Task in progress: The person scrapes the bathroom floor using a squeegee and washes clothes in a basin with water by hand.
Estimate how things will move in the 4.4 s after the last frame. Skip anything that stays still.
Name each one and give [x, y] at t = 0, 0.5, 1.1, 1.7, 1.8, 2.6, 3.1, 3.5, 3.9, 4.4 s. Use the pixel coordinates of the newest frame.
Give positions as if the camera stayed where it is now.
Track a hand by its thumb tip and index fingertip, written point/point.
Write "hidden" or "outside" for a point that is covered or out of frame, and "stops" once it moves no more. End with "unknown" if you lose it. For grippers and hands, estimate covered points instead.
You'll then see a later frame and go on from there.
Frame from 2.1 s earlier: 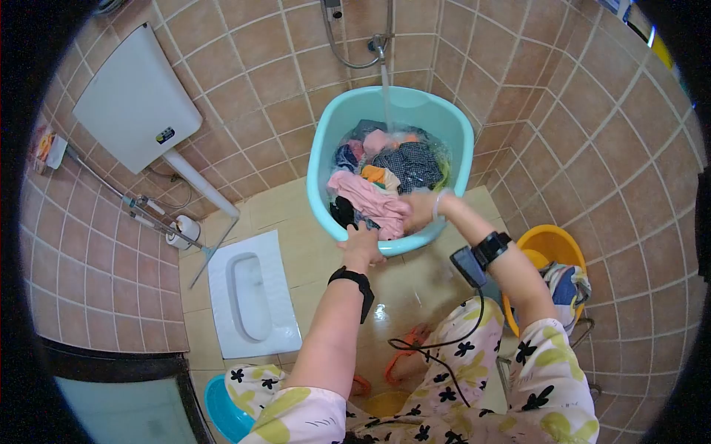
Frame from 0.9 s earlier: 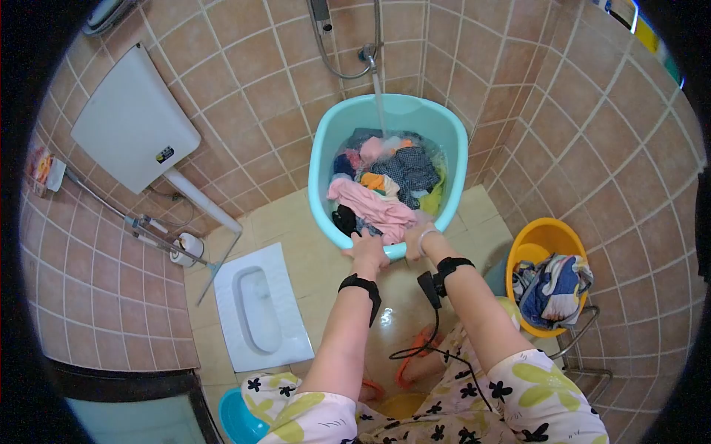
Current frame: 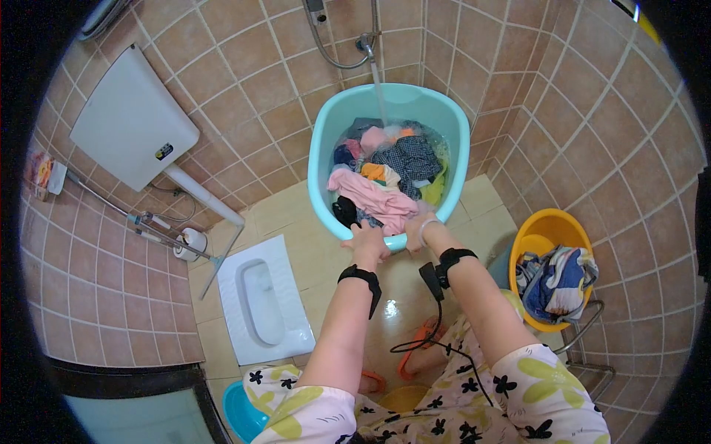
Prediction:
light pink garment: [373, 199] [373, 199] [373, 199] [371, 195] [380, 196] [400, 196] [394, 198] [407, 186] [411, 200] [420, 187]
bright orange cloth: [405, 133] [405, 133] [400, 151] [396, 164] [406, 156] stops
gray-blue garment: [364, 127] [364, 127] [364, 127] [364, 127] [364, 127] [364, 127] [366, 135] [371, 149] [378, 173] [367, 170]
left hand: [380, 258]/[379, 238] [339, 209]/[311, 201] [321, 186]/[311, 186] [326, 192]/[311, 183] [343, 203]/[331, 174] [397, 210]/[390, 214] [380, 170]/[373, 160] [387, 203]/[393, 203] [382, 238]/[383, 242] [404, 209]/[403, 212]
right hand: [416, 246]/[415, 234] [417, 252]/[416, 237] [360, 153]/[369, 136] [393, 207]/[393, 198] [403, 229]/[400, 213] [414, 248]/[406, 227] [415, 247]/[417, 233] stops

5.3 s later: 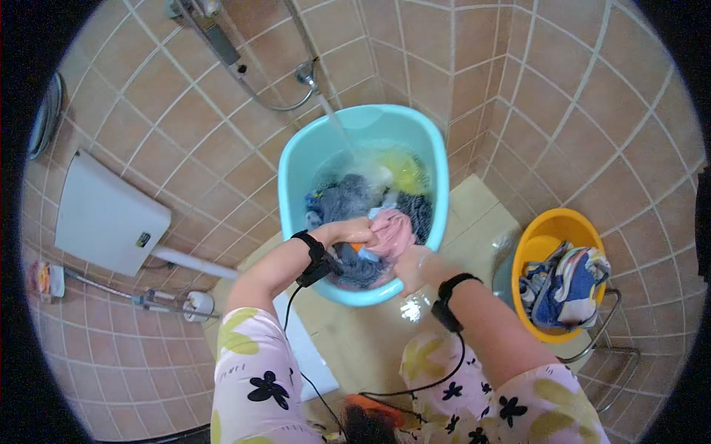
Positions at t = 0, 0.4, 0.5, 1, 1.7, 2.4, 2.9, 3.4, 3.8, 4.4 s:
light pink garment: [391, 233] [390, 240] [390, 241] [387, 247] stops
bright orange cloth: [354, 244] [369, 273] [377, 273] [365, 260] [367, 267] stops
left hand: [371, 247]/[367, 244] [382, 274]/[379, 269] [386, 275]/[387, 271] [384, 285]/[383, 266] [372, 295]/[359, 273] [367, 294]/[352, 286] stops

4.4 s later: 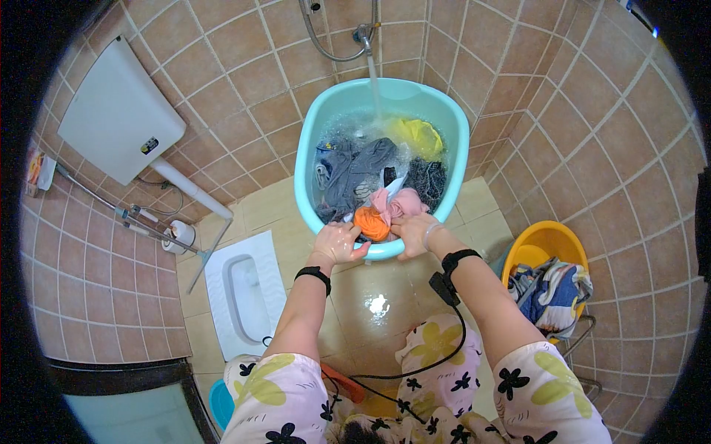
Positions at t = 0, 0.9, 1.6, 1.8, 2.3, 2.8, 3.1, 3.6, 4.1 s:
gray-blue garment: [357, 170] [343, 180] [360, 225] [351, 226] [355, 221] [355, 221] hidden hidden hidden
black garment: hidden hidden [357, 187] [357, 187] [359, 203] [365, 201] [359, 201] [354, 211] [352, 213]
yellow garment: [418, 138] [418, 138] [418, 138] [418, 138] [418, 138] [396, 141] [385, 146] [384, 156] [387, 152]
right hand: [403, 257]/[399, 233] [329, 169]/[340, 140] [384, 227]/[382, 229] [379, 239]/[374, 240] [340, 194]/[348, 195] [355, 179]/[363, 171] [369, 204]/[375, 198] [378, 231]/[378, 223] [378, 227]/[381, 228]

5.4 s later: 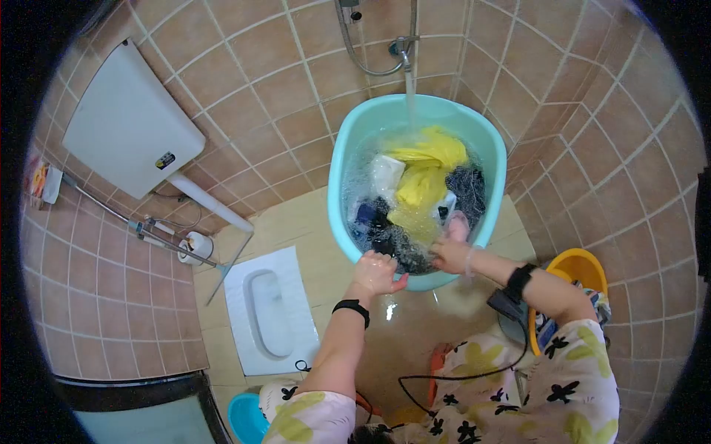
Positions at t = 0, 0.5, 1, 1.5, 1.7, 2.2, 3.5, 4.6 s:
right hand: [435, 261]/[435, 255] [451, 259]/[454, 258] stops

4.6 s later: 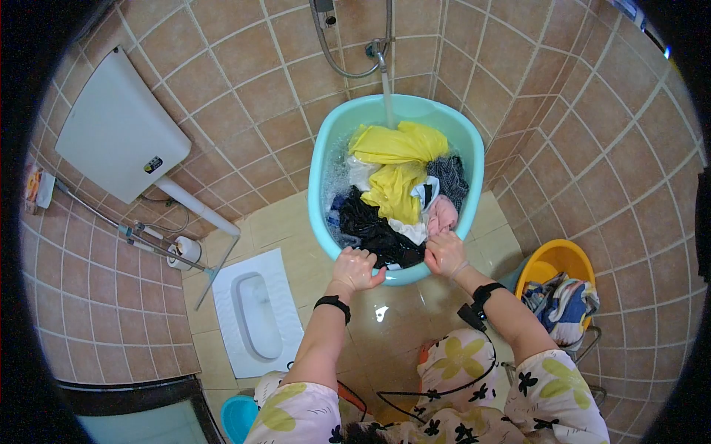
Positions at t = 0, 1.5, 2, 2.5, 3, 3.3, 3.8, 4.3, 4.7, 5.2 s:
large turquoise wash basin: [396, 188] [394, 186] [384, 187] [392, 186] [397, 189] [397, 188] [396, 191] [395, 207] [392, 256] [389, 277]
left hand: [382, 269]/[368, 266] [381, 270]/[367, 266] [380, 270]/[366, 267] [381, 271]/[367, 266] [384, 273]/[368, 268] [393, 282]/[379, 267] [379, 285]/[381, 277] [377, 305]/[379, 300] [371, 359]/[372, 353] [367, 382]/[366, 373]
right hand: [430, 253]/[434, 252] [382, 66]/[380, 43] [372, 37]/[373, 33] [381, 144]/[389, 131] [404, 273]/[402, 269] [407, 282]/[403, 273] [406, 278]/[401, 273] [405, 302]/[402, 299] [397, 357]/[394, 352] [393, 381]/[390, 371]

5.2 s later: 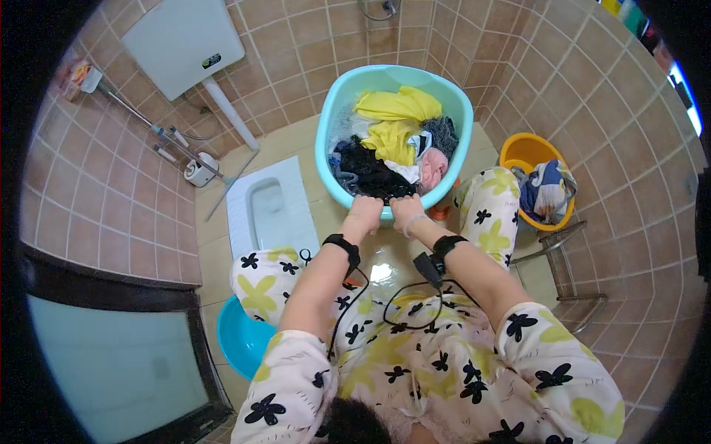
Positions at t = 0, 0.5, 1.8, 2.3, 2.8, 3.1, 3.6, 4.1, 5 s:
light pink garment: [432, 168] [432, 168] [432, 168] [434, 143] [426, 114] stops
gray-blue garment: hidden hidden [397, 152] [411, 148] [417, 122] stops
black garment: [372, 172] [386, 152] [379, 146] [379, 146] [377, 138] [360, 117] stops
light gray sock: hidden hidden hidden hidden hidden [350, 190] [360, 131] [374, 149] hidden
left hand: [375, 218]/[374, 209] [387, 202]/[384, 161] [329, 133]/[329, 136] [327, 168]/[329, 171] [330, 159]/[334, 162] [327, 146]/[331, 149] [341, 139]/[352, 144] [365, 141]/[376, 145] [376, 164]/[369, 166]
right hand: [399, 216]/[396, 208] [400, 193]/[391, 157] [345, 172]/[337, 153] [423, 180]/[420, 179] [408, 146]/[404, 141] [356, 199]/[342, 185] [357, 109]/[346, 110] [365, 137]/[368, 137] [398, 178]/[398, 178]

